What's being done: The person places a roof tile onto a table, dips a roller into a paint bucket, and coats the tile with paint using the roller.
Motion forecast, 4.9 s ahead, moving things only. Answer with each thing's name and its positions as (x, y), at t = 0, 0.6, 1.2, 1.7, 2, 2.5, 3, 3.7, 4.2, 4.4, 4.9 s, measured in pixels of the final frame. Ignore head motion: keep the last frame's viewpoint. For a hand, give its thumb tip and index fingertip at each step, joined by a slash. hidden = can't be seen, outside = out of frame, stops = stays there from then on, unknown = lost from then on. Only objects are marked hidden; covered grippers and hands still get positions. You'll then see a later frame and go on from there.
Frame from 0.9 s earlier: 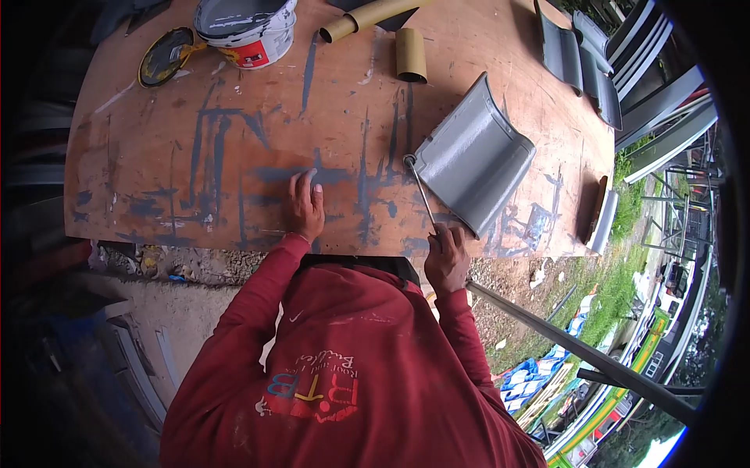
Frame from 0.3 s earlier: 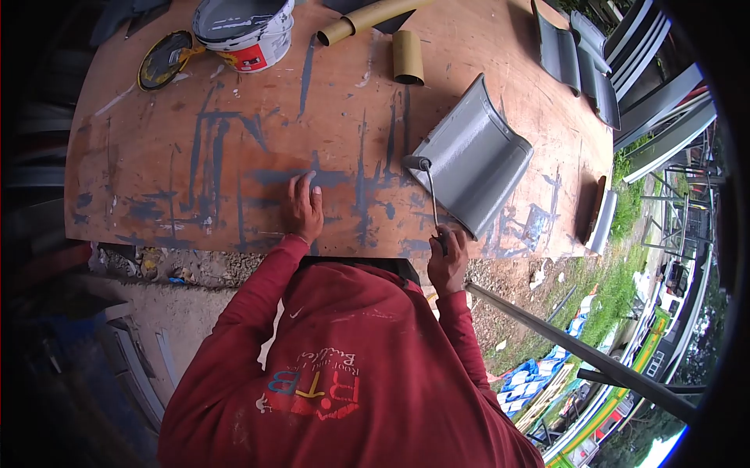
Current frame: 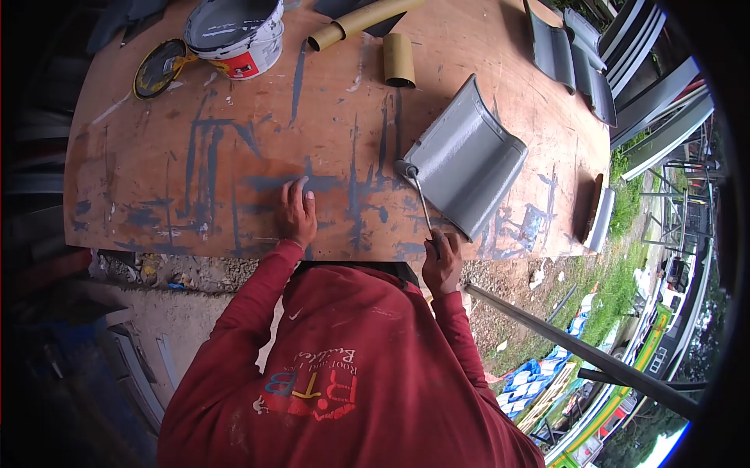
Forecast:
small paint roller: (422, 199) (443, 192) (432, 201) (432, 203) (433, 166) (438, 193) (463, 186) (614, 218) (601, 201) (603, 204) (565, 210)
left hand: (311, 192)/(306, 178) (311, 192)/(307, 179) (313, 193)/(308, 179) (311, 193)/(306, 179) (317, 194)/(313, 179) (318, 195)/(311, 181) (334, 191)/(327, 176) (266, 288)/(249, 286) (276, 304)/(264, 295) (275, 308)/(267, 303) (327, 192)/(328, 186)
right hand: (430, 243)/(432, 232) (430, 239)/(432, 230) (436, 239)/(430, 233) (433, 245)/(428, 242) (441, 224)/(445, 209) (438, 246)/(432, 237) (474, 227)/(469, 222) (594, 223)/(593, 227) (590, 215)/(589, 213) (584, 221)/(585, 220) (554, 238)/(554, 234)

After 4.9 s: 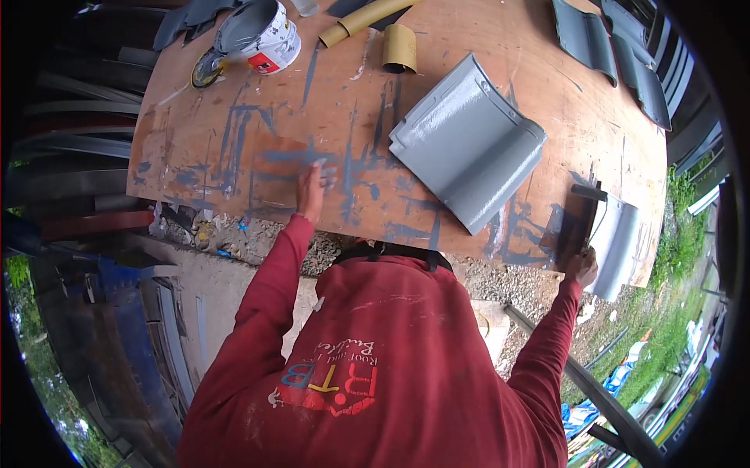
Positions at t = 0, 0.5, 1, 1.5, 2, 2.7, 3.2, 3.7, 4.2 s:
small paint roller: (601, 216) (525, 269) (460, 213) (474, 179) (495, 172) (547, 252) (543, 275) (513, 283) (528, 286)
gray curved roof tile: (468, 142) (468, 143) (479, 145) (490, 143) (502, 142) (503, 136) (506, 145) (513, 148) (489, 148)
left hand: (314, 163)/(325, 161) (369, 133)/(385, 143) (349, 129)/(395, 135) (349, 125)/(412, 126) (362, 106)/(432, 113) (368, 103)/(432, 104) (363, 106)/(431, 107) (372, 99)/(444, 107) (346, 132)/(392, 128)
right hand: (586, 250)/(587, 247) (489, 297)/(494, 291) (448, 268)/(453, 260) (457, 236)/(460, 229) (482, 230)/(481, 226) (540, 302)/(544, 296) (528, 315)/(525, 310) (497, 312)/(486, 310) (521, 323)/(509, 328)

